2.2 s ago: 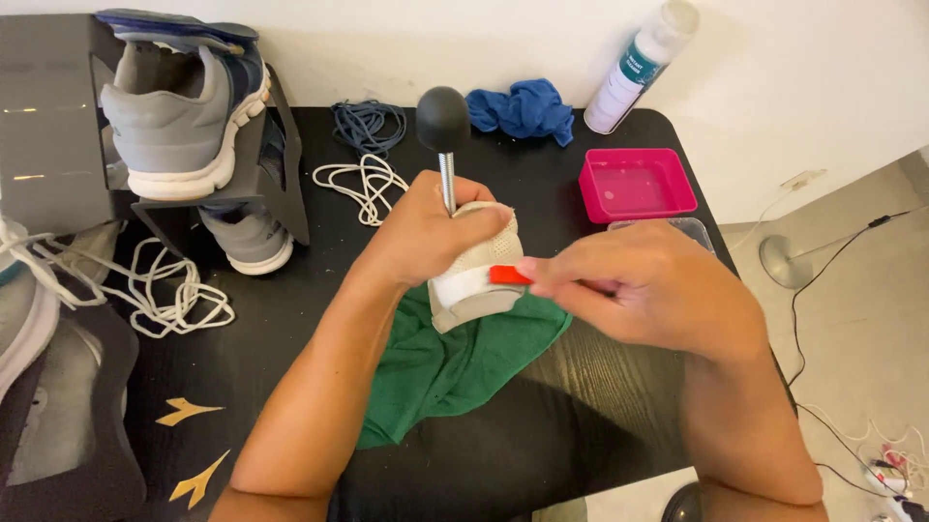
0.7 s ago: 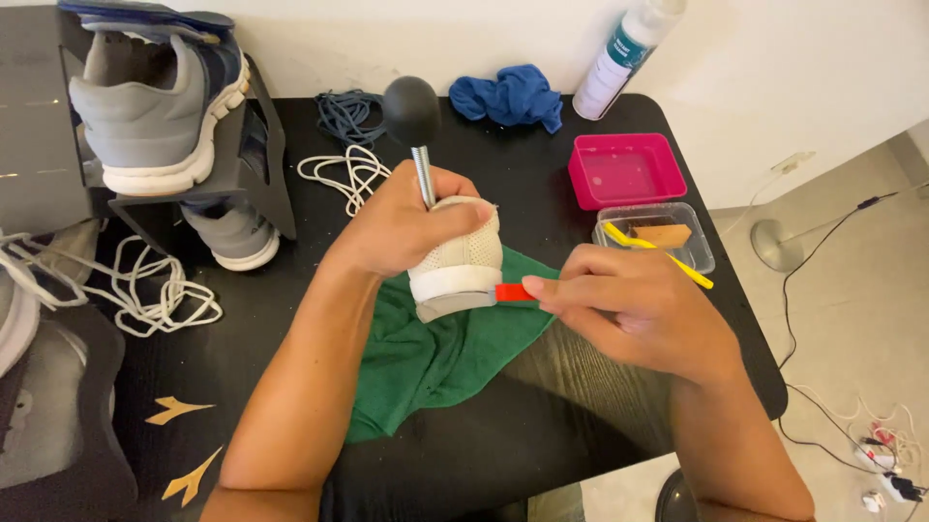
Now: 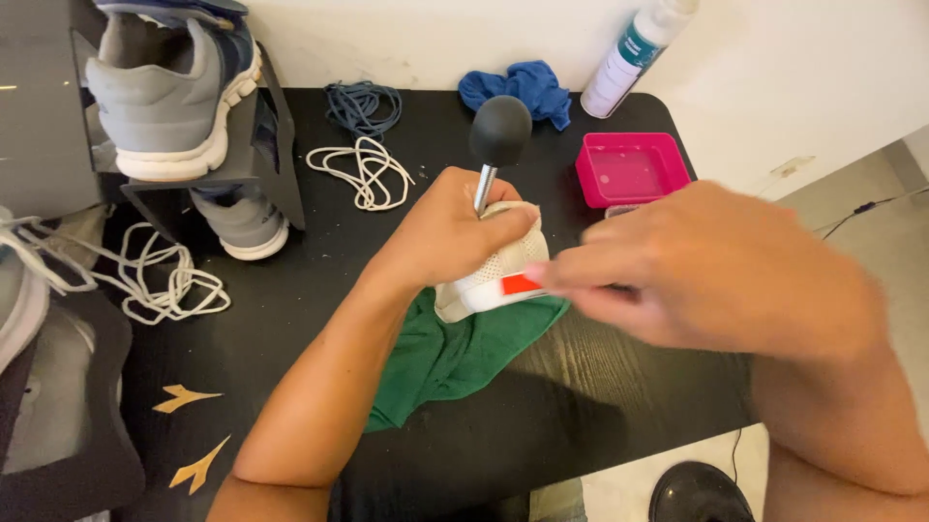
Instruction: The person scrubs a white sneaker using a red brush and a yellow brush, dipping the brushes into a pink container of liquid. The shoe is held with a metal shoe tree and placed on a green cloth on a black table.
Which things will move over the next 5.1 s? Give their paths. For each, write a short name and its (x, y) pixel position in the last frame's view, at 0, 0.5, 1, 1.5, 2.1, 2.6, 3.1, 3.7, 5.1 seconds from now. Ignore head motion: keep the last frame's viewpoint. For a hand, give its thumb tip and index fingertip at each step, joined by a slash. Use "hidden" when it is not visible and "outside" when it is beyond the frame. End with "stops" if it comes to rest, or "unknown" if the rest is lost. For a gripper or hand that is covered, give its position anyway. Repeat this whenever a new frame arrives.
white sneaker with metal shoe tree: (491, 267) (490, 271) (488, 259) (496, 239) (509, 238) (512, 229) (512, 231) (526, 238) (501, 240)
red brush: (525, 283) (508, 302) (518, 290) (577, 225) (571, 210) (555, 258) (563, 234) (568, 175) (574, 233)
left hand: (531, 214)/(483, 236) (531, 223)/(487, 241) (522, 203)/(466, 221) (508, 162)/(468, 202) (544, 181)/(536, 173) (507, 156)/(512, 151) (505, 165)/(507, 159) (521, 177)/(515, 181) (507, 168)/(508, 176)
right hand: (574, 293)/(575, 302) (566, 297)/(591, 306) (581, 294)/(557, 290) (601, 243)/(586, 231) (588, 218)/(588, 230) (556, 271)/(566, 233) (556, 245)/(545, 240) (569, 213)/(557, 198) (584, 255)/(561, 246)

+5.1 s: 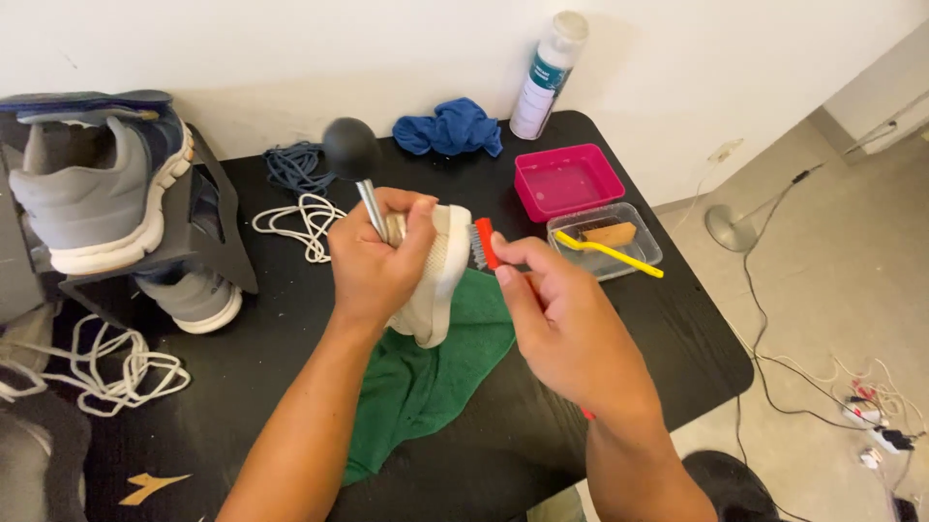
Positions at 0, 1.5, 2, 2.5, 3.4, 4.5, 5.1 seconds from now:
white sneaker with metal shoe tree: (433, 270) (410, 272) (397, 279) (410, 288) (400, 285) (377, 293) (345, 281)
red brush: (491, 252) (491, 261) (453, 282) (467, 287) (454, 293) (433, 313) (399, 300)
left hand: (424, 204)/(428, 210) (389, 223)/(395, 200) (413, 208)/(408, 234) (426, 236)/(416, 257) (411, 235)/(398, 256) (395, 254)/(379, 268) (335, 227)/(301, 239)
right hand: (501, 271)/(484, 266) (502, 277)/(485, 246) (460, 289)/(462, 285) (466, 290)/(474, 297) (456, 298)/(464, 310) (442, 314)/(443, 327) (412, 304)/(410, 314)

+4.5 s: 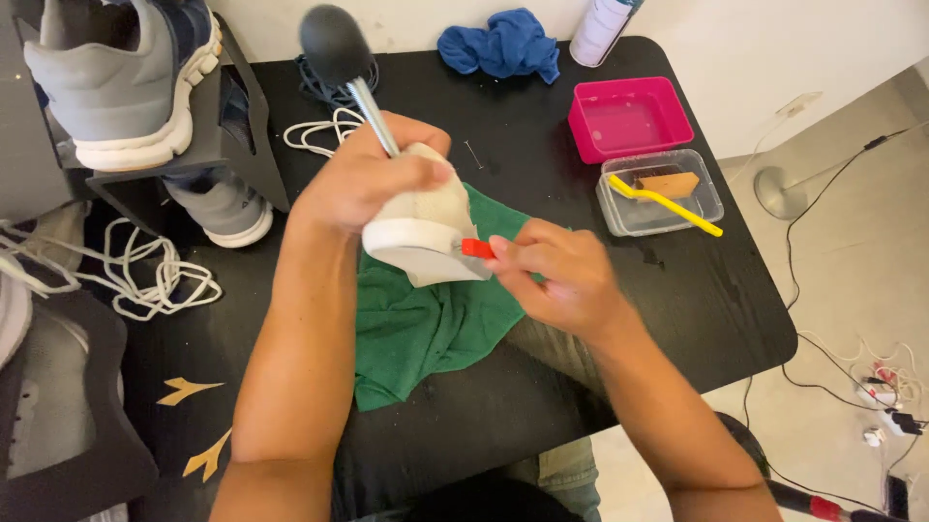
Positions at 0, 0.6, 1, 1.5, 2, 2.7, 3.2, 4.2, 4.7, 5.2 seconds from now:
white sneaker with metal shoe tree: (422, 222) (387, 206) (385, 204) (383, 206) (380, 211) (373, 211) (398, 222) (485, 212) (490, 200) (467, 192)
red brush: (482, 249) (442, 233) (444, 236) (462, 243) (463, 252) (453, 255) (441, 238) (554, 218) (522, 228) (493, 234)
left hand: (446, 180)/(427, 194) (380, 143)/(342, 154) (372, 141)/(333, 149) (371, 143)/(335, 152) (373, 153)/(336, 160) (355, 163)/(331, 174) (415, 180)/(395, 196) (494, 115)/(477, 165) (488, 108)/(452, 149) (449, 85)/(427, 136)
right hand: (491, 251)/(492, 265) (455, 238)/(453, 249) (457, 245)/(459, 256) (474, 250)/(468, 260) (474, 261)/(471, 269) (461, 259)/(461, 268) (448, 248)/(448, 247) (564, 242)/(569, 255) (545, 232)/(558, 260) (508, 235)/(528, 260)

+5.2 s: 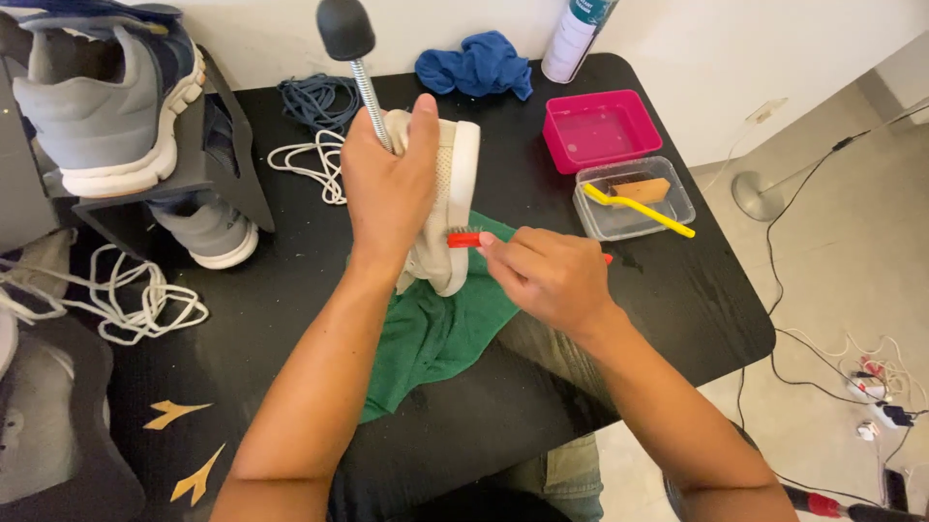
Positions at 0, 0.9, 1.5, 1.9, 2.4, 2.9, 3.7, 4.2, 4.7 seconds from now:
white sneaker with metal shoe tree: (444, 200) (429, 196) (439, 198) (457, 204) (467, 204) (469, 210) (425, 233) (426, 225) (419, 238)
red brush: (472, 239) (464, 250) (472, 220) (503, 190) (513, 188) (517, 204) (515, 258) (469, 240) (489, 255)
left hand: (423, 100)/(404, 148) (404, 91)/(378, 150) (412, 96)/(393, 148) (444, 105)/(414, 151) (448, 114)/(420, 159) (447, 122)/(429, 155) (444, 191)/(434, 198) (432, 174)/(420, 187) (435, 197)/(430, 204)
right hand: (486, 240)/(506, 264) (482, 257)/(485, 264) (485, 225)/(486, 236) (498, 209)/(502, 203) (506, 208)/(508, 204) (517, 227)/(510, 218) (514, 269)/(515, 257) (485, 237)/(490, 252) (494, 265)/(490, 257)

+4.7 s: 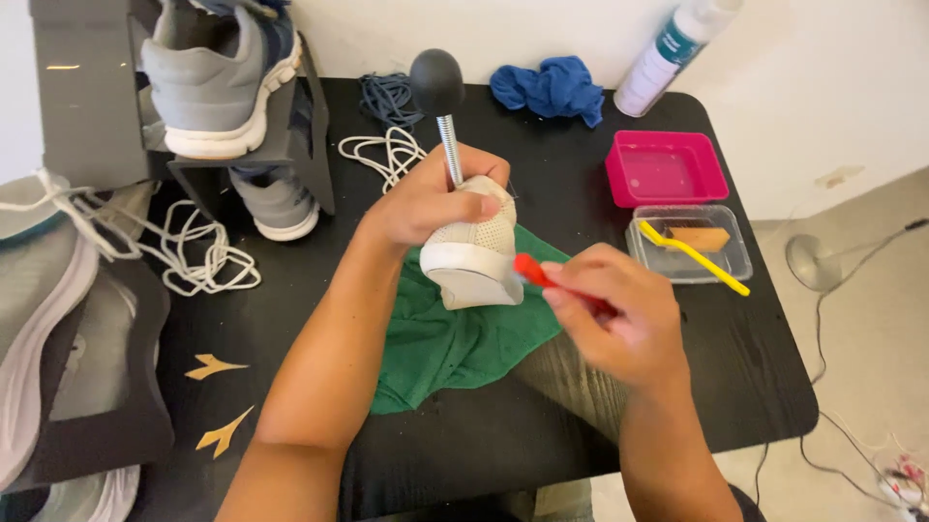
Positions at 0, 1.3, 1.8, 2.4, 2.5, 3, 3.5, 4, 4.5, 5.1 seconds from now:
white sneaker with metal shoe tree: (473, 246) (506, 294) (498, 292) (467, 272) (458, 270) (461, 267) (457, 261) (469, 251) (502, 243) (541, 249)
red brush: (543, 277) (515, 324) (524, 316) (496, 312) (492, 319) (486, 314) (502, 315) (521, 305) (565, 289) (616, 240)
left hand: (497, 210)/(490, 216) (542, 274)/(511, 268) (530, 269)/(498, 261) (493, 248)/(476, 254) (484, 247)/(466, 248) (484, 241)/(471, 248) (477, 231)/(465, 241) (491, 216)/(480, 224) (525, 191)/(513, 210) (539, 181)/(537, 206)
right hand: (546, 287)/(543, 278) (572, 350)/(548, 343) (583, 337)/(560, 343) (517, 328)/(495, 320) (511, 336)/(494, 325) (510, 323)/(488, 317) (513, 324)/(498, 321) (525, 317)/(513, 314) (581, 312)/(566, 296) (643, 266)/(615, 239)

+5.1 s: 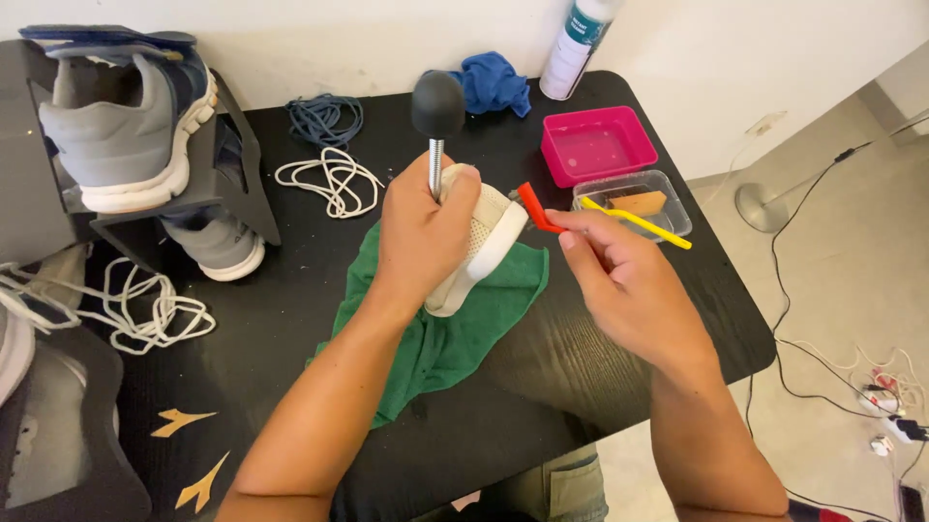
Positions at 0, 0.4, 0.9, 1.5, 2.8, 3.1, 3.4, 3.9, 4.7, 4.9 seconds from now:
white sneaker with metal shoe tree: (476, 239) (475, 236) (467, 232) (452, 224) (409, 211) (406, 212) (414, 211) (409, 210) stops
red brush: (543, 218) (548, 237) (461, 285) (478, 252) (446, 234) (466, 281) (439, 247) (457, 312) (453, 291) (446, 263)
left hand: (460, 175)/(465, 199) (456, 165)/(457, 194) (442, 152)/(441, 183) (433, 141)/(431, 176) (368, 113)/(349, 164) (363, 111)/(348, 163) (374, 113)/(358, 165) (368, 112)/(355, 163) (355, 112)/(345, 162) (357, 113)/(350, 163)
right hand: (571, 237)/(542, 217) (563, 256)/(542, 235) (488, 307)/(482, 308) (497, 259)/(510, 290) (468, 250)/(461, 249) (469, 288)/(469, 289) (464, 258)/(467, 262) (470, 319)/(470, 318) (464, 291)/(471, 290) (463, 269)/(465, 270)

